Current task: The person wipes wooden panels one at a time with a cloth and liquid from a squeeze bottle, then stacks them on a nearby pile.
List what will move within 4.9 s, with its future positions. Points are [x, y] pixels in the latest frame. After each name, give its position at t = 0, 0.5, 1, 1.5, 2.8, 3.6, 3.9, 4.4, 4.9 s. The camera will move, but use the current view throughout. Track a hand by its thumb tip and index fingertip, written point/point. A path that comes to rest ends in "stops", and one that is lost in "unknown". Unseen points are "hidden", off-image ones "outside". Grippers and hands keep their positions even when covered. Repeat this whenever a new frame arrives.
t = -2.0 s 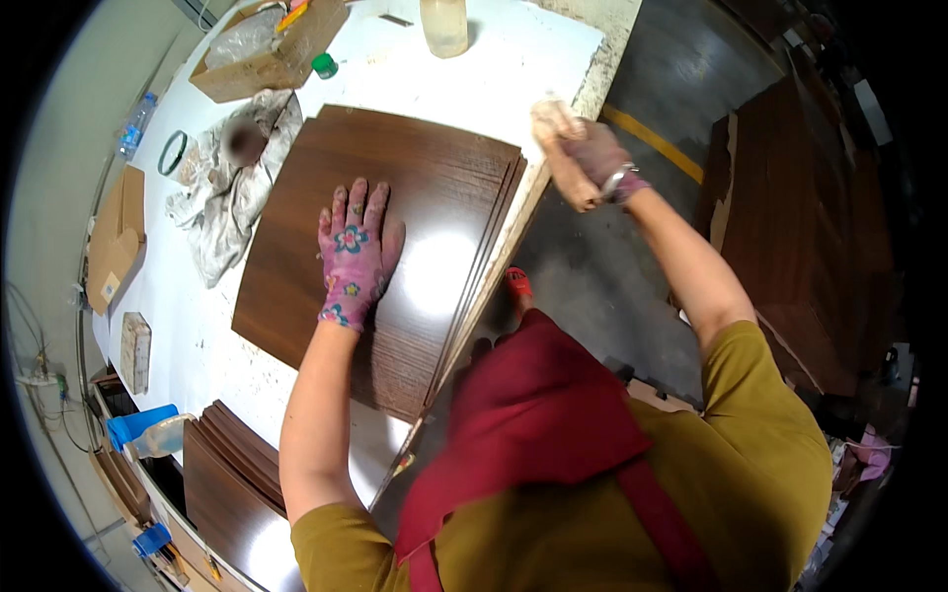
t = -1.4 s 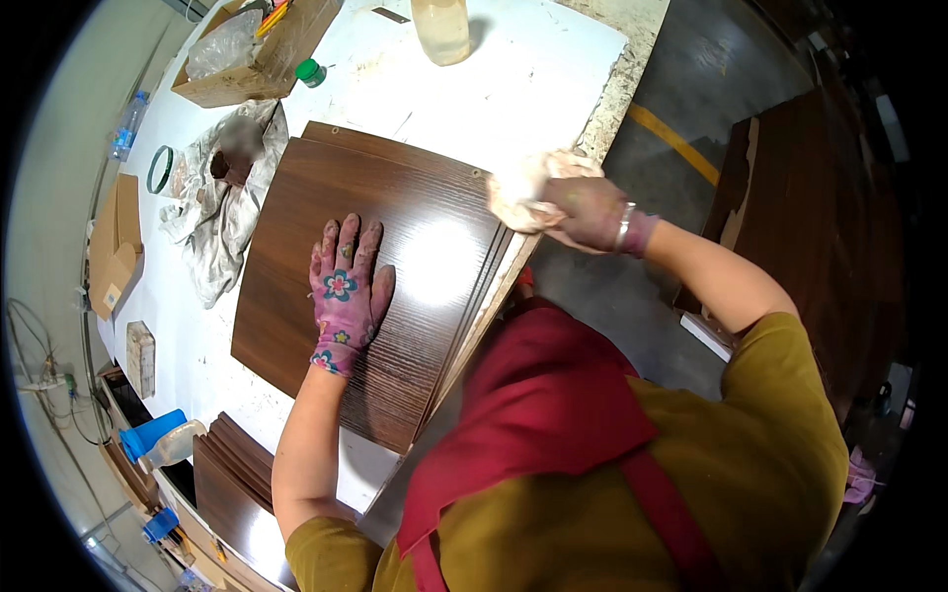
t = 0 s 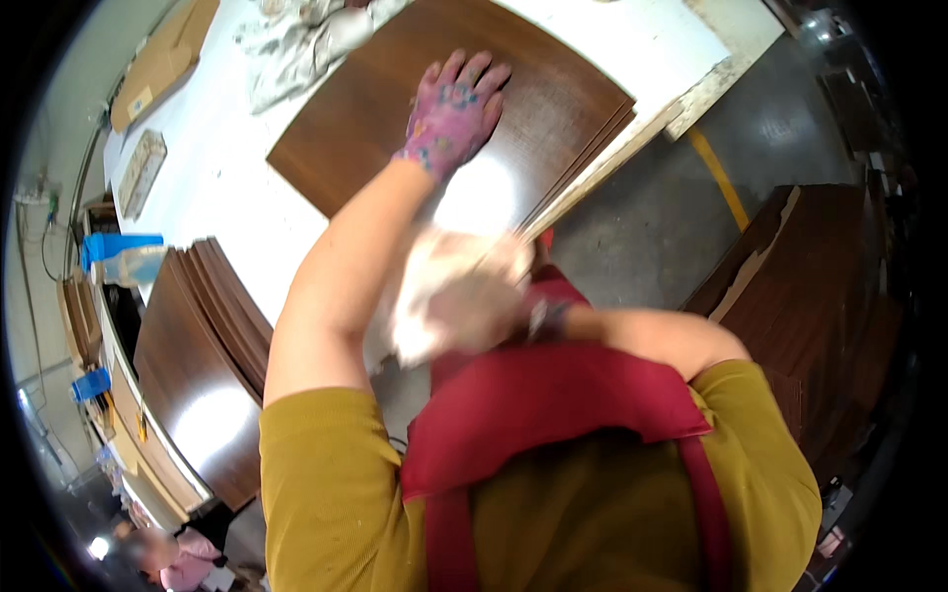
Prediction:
stained cream wiping cloth: [452, 289] [677, 43] outside outside [272, 124] [264, 122] [282, 132] [317, 150] [417, 355]
left hand: [498, 100]/[505, 69] [359, 70]/[333, 46] [422, 44]/[387, 26] [427, 49]/[391, 30] [519, 141]/[505, 101] [529, 146]/[509, 102] [534, 144]/[509, 103] [525, 140]/[503, 101] [526, 172]/[516, 138]
right hand: [446, 326]/[445, 312] [679, 46]/[664, 35] outside [454, 5]/[458, 0] [264, 134]/[268, 129] [252, 130]/[254, 124] [282, 160]/[275, 154] [294, 158]/[274, 158] [444, 367]/[426, 363]

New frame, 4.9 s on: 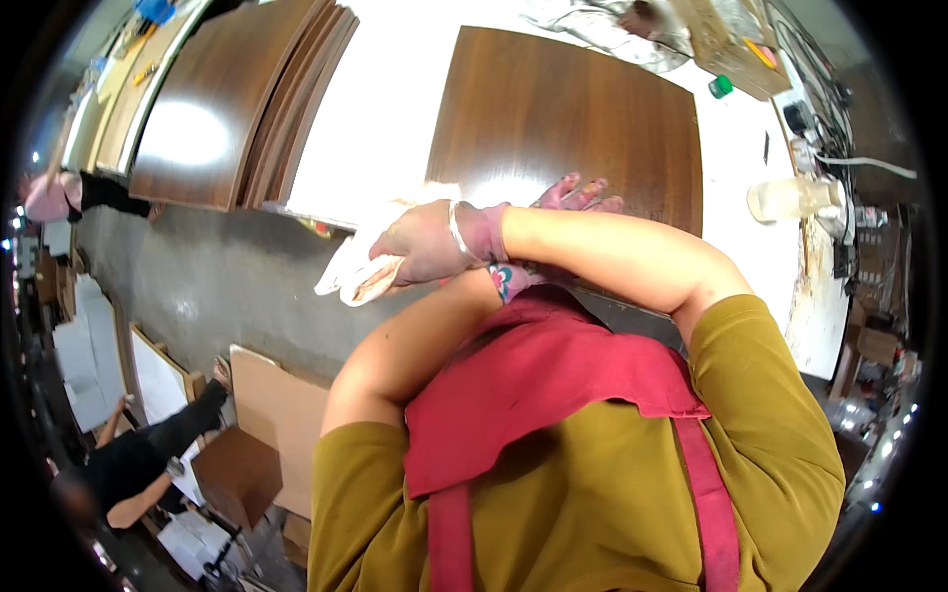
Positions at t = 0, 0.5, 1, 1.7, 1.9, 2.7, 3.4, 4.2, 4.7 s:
stained cream wiping cloth: [382, 249] [698, 214] [686, 174] [808, 240] [741, 231] [546, 38] [552, 74] [558, 78] [566, 79]
dark brown wooden panel: [563, 155] [550, 158] [487, 82] [673, 190] [607, 170] [584, 158] stops
left hand: [583, 240]/[604, 214] [384, 191]/[389, 182] [286, 92]/[282, 80] [610, 278]/[646, 228] [560, 262]/[589, 216] [568, 227]/[594, 225] [585, 241]/[597, 216] [541, 227]/[538, 188] [504, 210]/[475, 165]
right hand: [388, 278]/[379, 262] [699, 198]/[704, 192] [692, 155]/[677, 149] [796, 218]/[787, 213] [743, 214]/[743, 212] [538, 53]/[537, 36] [547, 106]/[543, 84] [547, 101]/[547, 85] [557, 104]/[551, 85]

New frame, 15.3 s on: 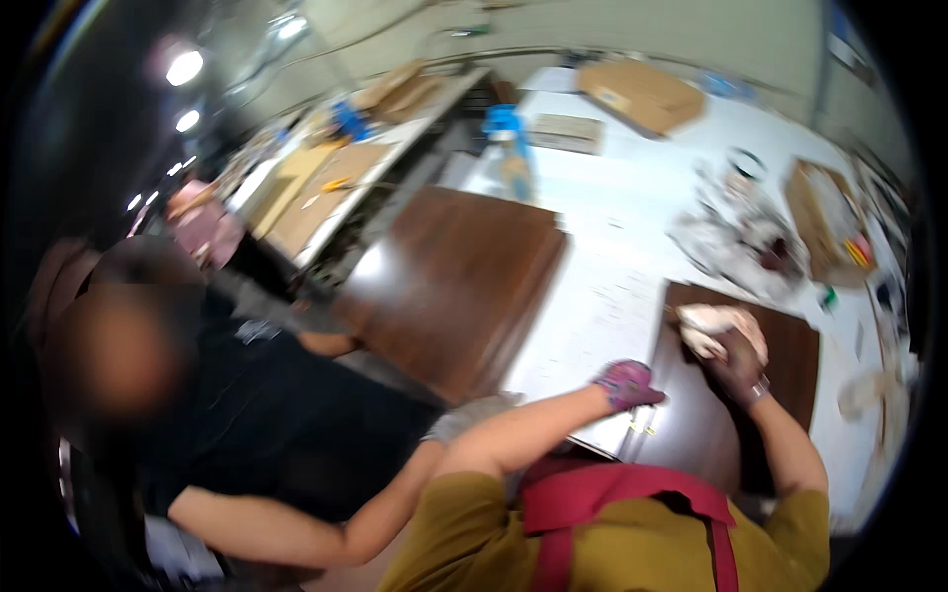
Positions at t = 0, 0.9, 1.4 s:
stained cream wiping cloth: [721, 334] [796, 385] [785, 377]
left hand: [660, 401]/[636, 397] [671, 378]/[642, 351] [662, 366]/[644, 346]
right hand: [704, 354]/[706, 339] [818, 377]/[798, 366] [806, 363]/[787, 348]

